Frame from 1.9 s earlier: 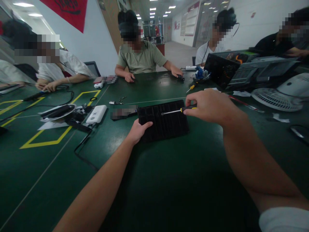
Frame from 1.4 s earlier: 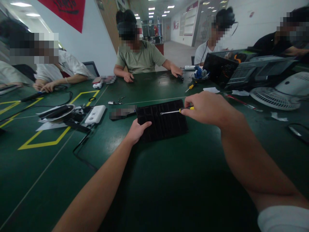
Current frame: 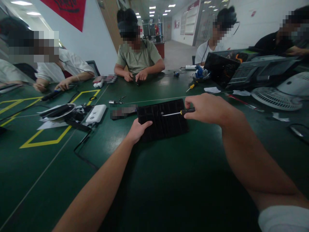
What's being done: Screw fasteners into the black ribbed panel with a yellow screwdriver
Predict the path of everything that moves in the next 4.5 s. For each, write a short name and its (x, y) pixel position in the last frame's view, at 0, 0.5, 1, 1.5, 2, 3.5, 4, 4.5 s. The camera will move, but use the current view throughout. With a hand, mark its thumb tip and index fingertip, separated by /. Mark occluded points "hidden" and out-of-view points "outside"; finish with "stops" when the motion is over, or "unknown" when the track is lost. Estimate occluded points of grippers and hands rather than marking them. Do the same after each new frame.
yellow and black screwdriver: (181, 113) (183, 110) (181, 110) (181, 110) (180, 112) (174, 105) (180, 93) (185, 95)
left hand: (153, 122)/(150, 118) (153, 122)/(150, 118) (153, 122)/(150, 118) (153, 122)/(150, 118) (153, 122)/(150, 118) (152, 112)/(148, 109) stops
right hand: (186, 115)/(188, 111) (186, 110)/(190, 112) (185, 111)/(188, 111) (185, 111)/(187, 110) (186, 113)/(188, 111) (176, 104)/(178, 104) (187, 98)/(186, 95) (191, 96)/(189, 93)

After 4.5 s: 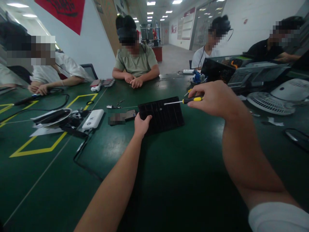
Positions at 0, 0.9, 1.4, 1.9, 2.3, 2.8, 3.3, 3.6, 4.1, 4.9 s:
yellow and black screwdriver: (183, 101) (176, 105) (176, 106) (175, 108) (175, 110) (177, 104) (176, 106) stops
right hand: (190, 103)/(188, 100) (179, 106)/(181, 104) (179, 106)/(181, 104) (180, 106)/(179, 106) (179, 107)/(178, 108) (183, 105)/(180, 103) (180, 106)/(180, 104) (180, 105)/(180, 105) (181, 109)/(180, 106) (179, 107)/(181, 108)

